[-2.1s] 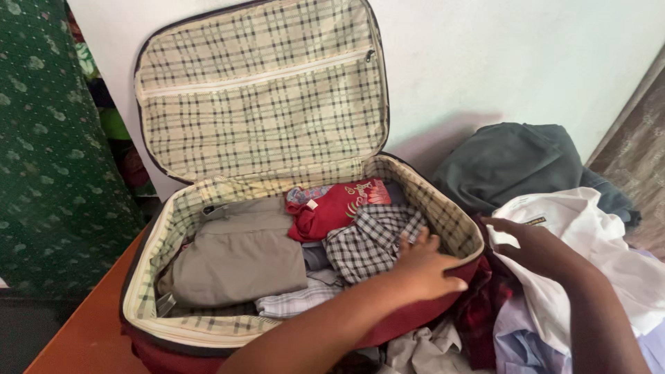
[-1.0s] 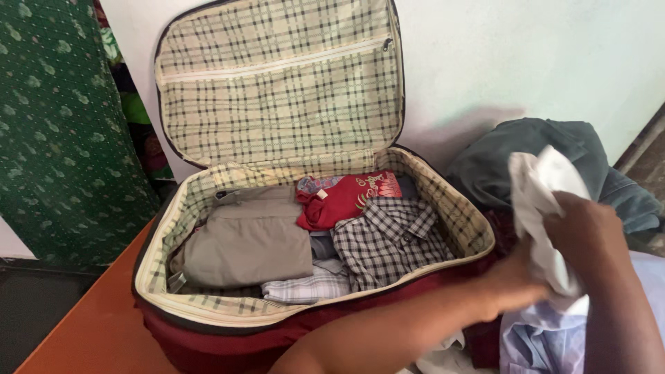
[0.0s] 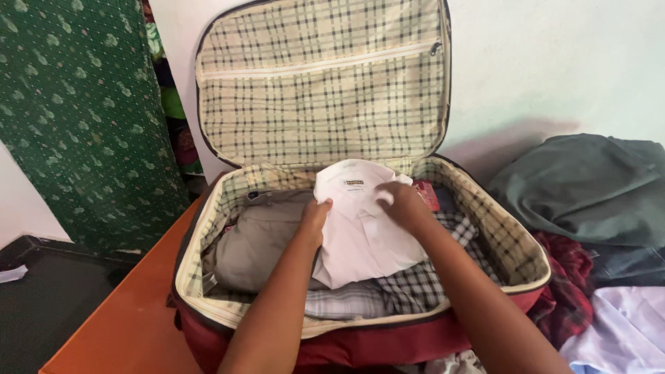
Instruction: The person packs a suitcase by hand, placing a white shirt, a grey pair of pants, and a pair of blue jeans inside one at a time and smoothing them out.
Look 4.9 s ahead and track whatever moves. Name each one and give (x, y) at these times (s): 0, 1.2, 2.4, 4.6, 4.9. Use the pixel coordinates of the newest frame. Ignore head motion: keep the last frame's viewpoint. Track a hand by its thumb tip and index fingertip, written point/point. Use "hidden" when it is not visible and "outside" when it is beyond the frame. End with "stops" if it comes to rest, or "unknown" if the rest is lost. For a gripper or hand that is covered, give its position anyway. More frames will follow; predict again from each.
white collared shirt: (364, 226) (372, 256) (370, 246) (362, 252) (365, 252)
left hand: (330, 201)/(332, 199) (342, 218)/(322, 195) (353, 211)/(353, 188) (350, 362)/(380, 355) (377, 335)/(396, 320)
right hand: (378, 205)/(378, 188) (393, 211)/(400, 195) (392, 195)/(396, 186) (389, 249)/(372, 230) (398, 254)/(380, 233)

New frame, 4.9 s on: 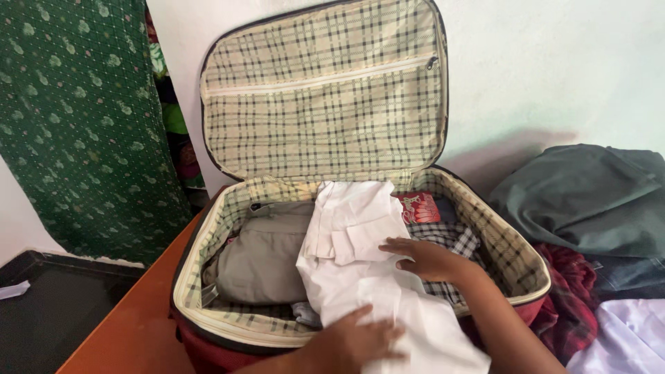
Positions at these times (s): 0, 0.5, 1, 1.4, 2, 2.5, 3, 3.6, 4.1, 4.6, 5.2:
white collared shirt: (366, 265) (365, 209) (361, 227) (366, 229) (358, 235) (359, 238) (356, 234) (363, 206) (384, 209) (393, 216) (398, 218)
left hand: (378, 351)/(397, 335) (349, 158)/(351, 158) (332, 203)/(323, 180) (343, 205)/(349, 182) (337, 215)/(327, 190) (361, 216)/(348, 195) (336, 219)/(315, 189) (342, 190)/(327, 175) (343, 173)/(309, 148) (342, 194)/(365, 199) (356, 209)/(373, 207)
right hand: (399, 267)/(380, 246) (419, 180)/(403, 180) (387, 201)/(390, 198) (385, 203)/(400, 176) (365, 221)/(374, 197) (367, 229)/(368, 207) (370, 226)/(381, 202) (342, 267)/(342, 194) (407, 206)/(409, 181) (423, 204)/(398, 197) (416, 207)/(398, 199)

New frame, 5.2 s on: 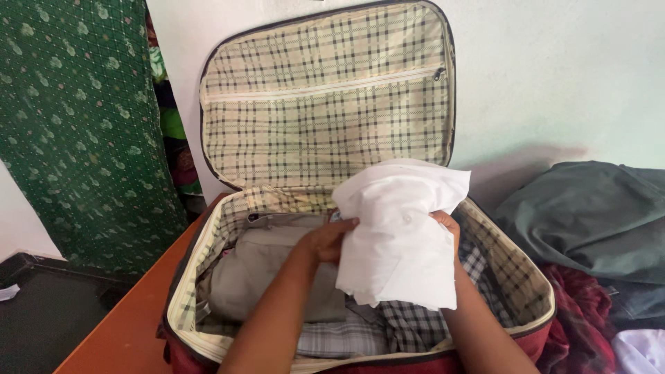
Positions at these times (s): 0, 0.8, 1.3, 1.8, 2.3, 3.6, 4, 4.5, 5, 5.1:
white collared shirt: (399, 231) (354, 197) (307, 241) (309, 242) (291, 241) (294, 240) (292, 241) (283, 246) stops
left hand: (356, 220)/(374, 218) (298, 182)/(303, 163) (254, 221)/(258, 226) (272, 228)/(247, 211) (236, 214)/(222, 190) (283, 219)/(270, 199) (282, 223)/(266, 202) (279, 219)/(256, 196) (284, 219)/(250, 199) (289, 211)/(261, 194)
right hand: (418, 220)/(399, 211) (385, 212)/(389, 190) (350, 262)/(332, 249) (356, 239)/(355, 223) (331, 269)/(314, 242) (325, 268)/(316, 241) (325, 270)/(320, 240) (312, 250)/(317, 216) (314, 262)/(318, 229) (317, 260)/(321, 226)

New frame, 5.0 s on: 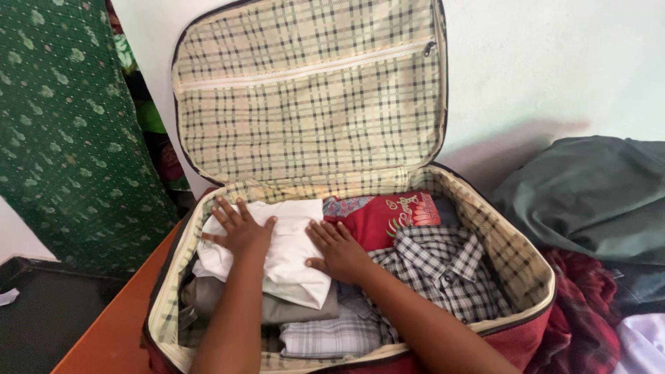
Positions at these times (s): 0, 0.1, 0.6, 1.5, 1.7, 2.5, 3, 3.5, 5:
dark grey pants: (587, 197) (587, 197) (587, 197) (587, 197) (587, 197) (571, 199) (394, 187) (370, 219) (323, 223)
left hand: (273, 216)/(236, 198) (279, 208)/(248, 192) (337, 237)/(322, 209) (528, 226)/(530, 202) (524, 226)/(522, 202) (522, 212)/(502, 182) (385, 201)/(370, 182) (327, 211)/(317, 204) (106, 202)/(68, 235)
right hand: (307, 263)/(309, 227) (310, 260)/(313, 223) (334, 255)/(339, 228) (532, 219)/(534, 188) (533, 214)/(535, 201) (498, 157)/(501, 153) (360, 182)/(360, 160) (336, 247)/(340, 218) (463, 205)/(486, 200)

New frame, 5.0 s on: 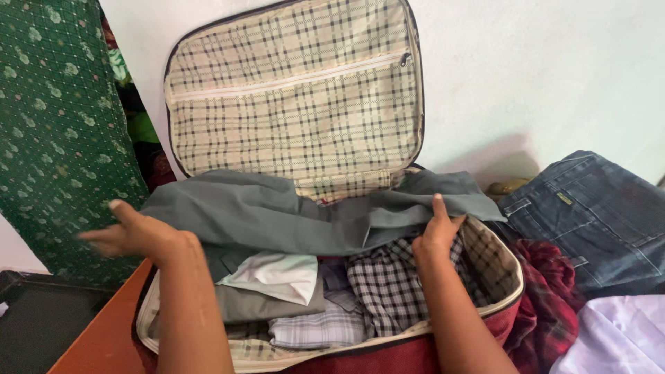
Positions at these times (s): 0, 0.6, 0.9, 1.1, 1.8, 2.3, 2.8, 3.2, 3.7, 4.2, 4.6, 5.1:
dark grey pants: (312, 218) (318, 221) (304, 225) (302, 222) (305, 224) (305, 225) (306, 227) (336, 228) (396, 240) (399, 231) (411, 245) (355, 258)
left hand: (113, 197)/(76, 230) (431, 238)/(441, 200) (414, 205)/(404, 175) (390, 193)/(390, 178) (381, 187)/(392, 177) (417, 196)/(421, 174) (407, 198)/(409, 175) (452, 245)/(433, 219) (466, 283)/(455, 246) (439, 248)/(417, 219) (462, 298)/(453, 260) (342, 194)/(354, 195)
right hand: (437, 197)/(458, 193) (450, 197)/(464, 196) (409, 206)/(410, 202) (389, 206)/(393, 200) (446, 199)/(444, 182) (434, 190)/(421, 185) (442, 198)/(441, 193) (515, 173)/(510, 167) (604, 160)/(598, 155) (632, 113)/(624, 110) (571, 108)/(562, 107) (381, 140)/(379, 136)

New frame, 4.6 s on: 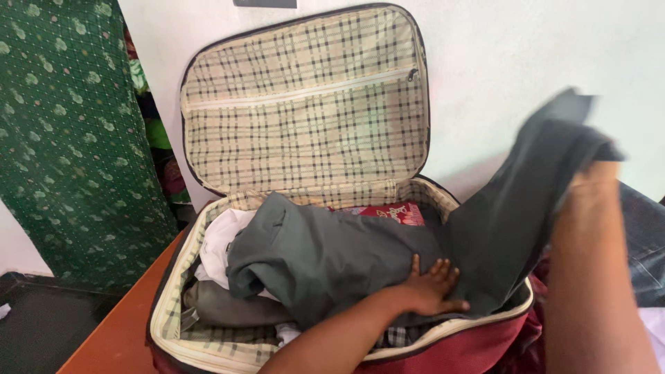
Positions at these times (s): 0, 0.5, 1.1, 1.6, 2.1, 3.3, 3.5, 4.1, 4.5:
dark grey pants: (416, 255) (361, 265) (345, 256) (333, 255) (348, 250) stops
left hand: (466, 308)/(457, 270) (349, 202)/(360, 203) (276, 205)/(275, 191) (230, 210)/(226, 187) (258, 219)/(241, 200) (262, 215)/(237, 186) (292, 203)/(279, 189) (307, 229)/(288, 206) (357, 252)/(354, 224)
right hand: (574, 123)/(566, 122) (388, 149)/(386, 146) (320, 207)/(309, 203) (415, 234)/(421, 240) (441, 204)/(449, 203) (437, 197)/(440, 191) (400, 207)/(399, 201) (397, 226)/(408, 210) (366, 235)/(372, 212)

